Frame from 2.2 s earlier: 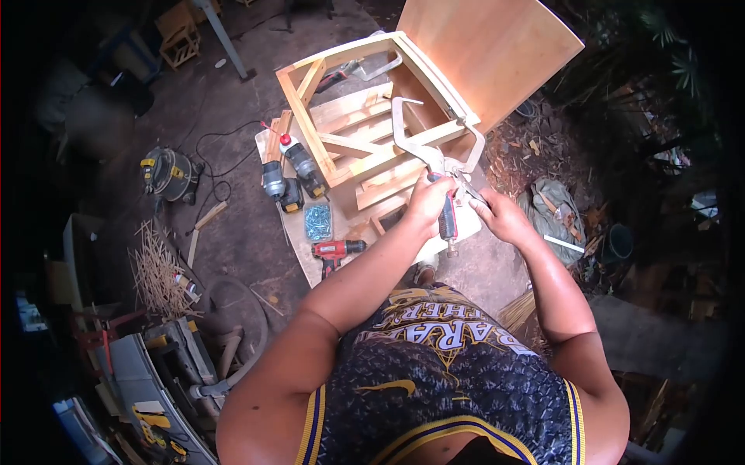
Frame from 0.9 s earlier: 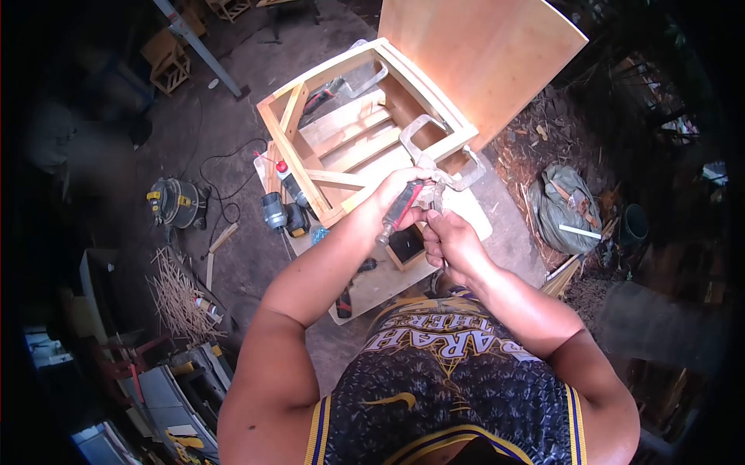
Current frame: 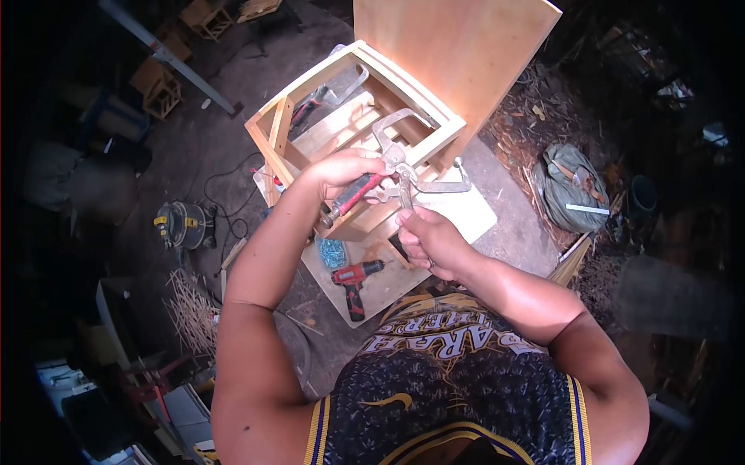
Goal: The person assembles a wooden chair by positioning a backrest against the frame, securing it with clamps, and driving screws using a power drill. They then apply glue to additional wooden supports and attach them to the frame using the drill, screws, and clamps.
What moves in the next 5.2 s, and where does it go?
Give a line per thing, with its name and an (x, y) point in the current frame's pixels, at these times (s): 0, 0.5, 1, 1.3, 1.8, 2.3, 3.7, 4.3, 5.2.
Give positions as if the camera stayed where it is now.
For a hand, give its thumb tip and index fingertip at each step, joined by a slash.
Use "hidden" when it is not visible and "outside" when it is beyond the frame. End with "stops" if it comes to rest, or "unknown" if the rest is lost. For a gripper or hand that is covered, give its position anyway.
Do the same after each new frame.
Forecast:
locking C-clamp with red and black grip: (398, 172) (442, 217) (436, 181) (440, 175) (438, 174) (440, 171) (429, 161) stops
left hand: (388, 168)/(394, 174) (443, 237)/(433, 228) (443, 194)/(435, 187) (449, 185)/(419, 167) (444, 179)/(413, 163) (442, 178)/(423, 163) (437, 182)/(421, 163) (432, 172)/(417, 151) (440, 179)/(426, 162)
right hand: (406, 210)/(408, 221) (462, 256)/(463, 259) (460, 211)/(461, 211) (448, 201)/(448, 201) (446, 202)/(444, 199) (434, 197)/(432, 187) (419, 188)/(417, 179) (423, 184)/(423, 176) (421, 192)/(417, 180)

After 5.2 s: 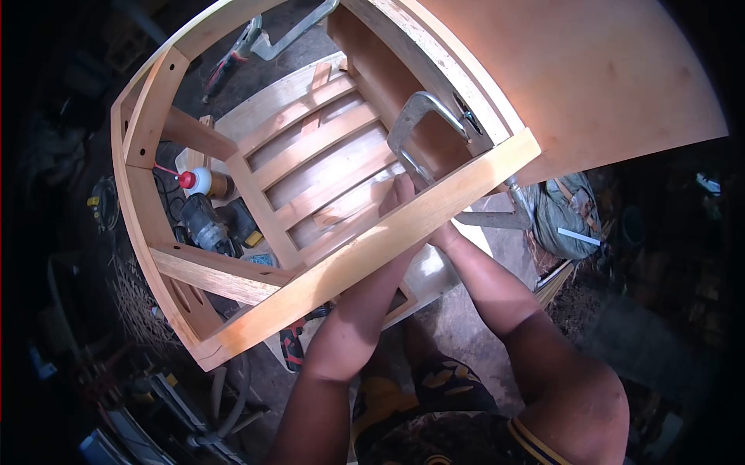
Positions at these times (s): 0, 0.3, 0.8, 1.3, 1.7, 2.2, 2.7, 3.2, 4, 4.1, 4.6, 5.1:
locking C-clamp with red and black grip: (425, 178) (423, 175) (421, 173) (443, 195) (430, 193) (424, 183) (421, 191) (432, 196) (412, 191) (404, 190) (405, 196) (397, 194)
left hand: (436, 213)/(418, 180) (435, 210)/(416, 185) (443, 275)/(435, 250) (503, 136)/(451, 150) (514, 143)/(477, 155) (500, 134)/(477, 144) (502, 134)/(460, 141) (497, 136)/(464, 143) (511, 135)/(464, 139) (508, 133)/(461, 138) (501, 131)/(454, 132) (505, 117)/(472, 129)

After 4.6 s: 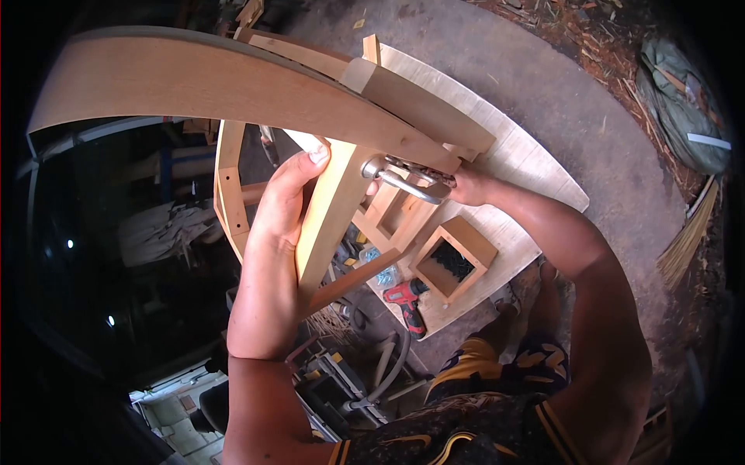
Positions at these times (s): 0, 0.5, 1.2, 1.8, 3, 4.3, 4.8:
locking C-clamp with red and black grip: (417, 179) (411, 180) (416, 176) (416, 190) (410, 153) (428, 156) (428, 156)
left hand: (320, 148)/(349, 141) (309, 140)/(351, 133) (318, 141)/(363, 145) (324, 144)/(348, 155) (330, 155)/(347, 179) (308, 253)/(309, 219) (322, 352)/(319, 343)
right hand: (435, 187)/(427, 164) (434, 186)/(425, 167) (437, 183)/(431, 162) (434, 179)/(427, 154) (426, 176)/(421, 158) (499, 297)/(502, 275) (383, 317)/(387, 316)

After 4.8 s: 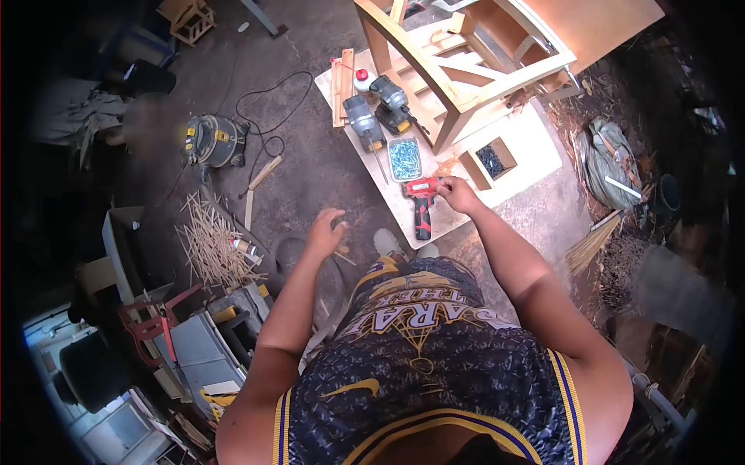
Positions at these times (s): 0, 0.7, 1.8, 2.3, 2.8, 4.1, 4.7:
gray and yellow cordless driver with long bit: (364, 123) (364, 123) (364, 123) (364, 123) (362, 119) outside outside
left hand: (343, 224)/(341, 212) (247, 154)/(250, 146) (278, 14)/(285, 12) (301, 25)/(307, 24) outside outside outside
right hand: (438, 187)/(439, 189) (405, 168)/(405, 164) (316, 21)/(324, 23) (403, 146)/(411, 149) (368, 109)/(371, 134) outside outside

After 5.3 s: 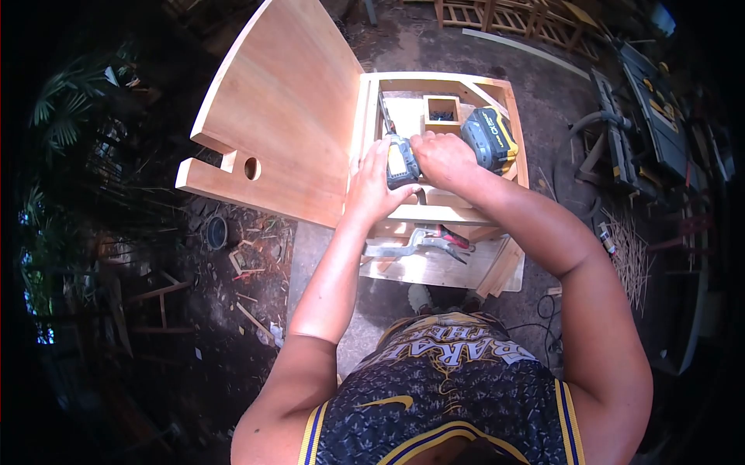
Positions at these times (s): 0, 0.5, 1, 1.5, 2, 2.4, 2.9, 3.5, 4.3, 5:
gray and yellow cordless driver with long bit: (442, 155) (453, 165) (459, 172) (461, 174) (464, 171) (468, 178) (438, 183) (383, 210) (415, 188) (633, 157)
left hand: (413, 190)/(388, 137) (413, 193)/(387, 144) (408, 191)/(387, 142) (407, 186)/(389, 144) (407, 185)/(385, 141) (407, 184)/(386, 143) (411, 168)/(379, 138) (402, 165)/(379, 142) (410, 172)/(386, 144) (404, 170)/(396, 155)
right hand: (426, 160)/(424, 148) (420, 160)/(422, 151) (417, 159)/(418, 149) (418, 155)/(418, 146) (418, 159)/(417, 145) (419, 161)/(418, 145) (421, 154)/(422, 146) (420, 156)/(421, 147) (427, 162)/(427, 154) (584, 143)/(587, 129)

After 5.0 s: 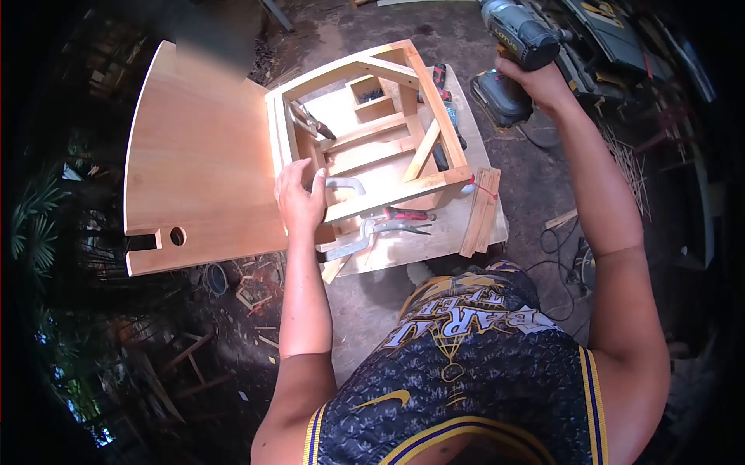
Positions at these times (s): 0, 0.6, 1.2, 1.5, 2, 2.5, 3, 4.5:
locking C-clamp with red and black grip: (370, 227) (370, 227) (370, 227) (370, 227) (370, 227) (369, 224) (368, 220) (418, 268)
gray and yellow cordless driver with long bit: (516, 60) (430, 53) (405, 63) (402, 65) hidden hidden hidden hidden
left hand: (320, 174)/(308, 162) (362, 153)/(342, 155) (356, 153)/(341, 162) (352, 153)/(337, 163) (379, 237)/(376, 239) (403, 212)/(398, 219) (405, 217)/(399, 221) (449, 270)/(445, 277)
right hand: (495, 69)/(496, 53) (419, 58)/(423, 54) (394, 75)/(395, 68) (399, 80)/(400, 74) (498, 140)/(501, 144) (419, 225)/(400, 213) (412, 223)/(405, 216) (447, 279)/(451, 282)

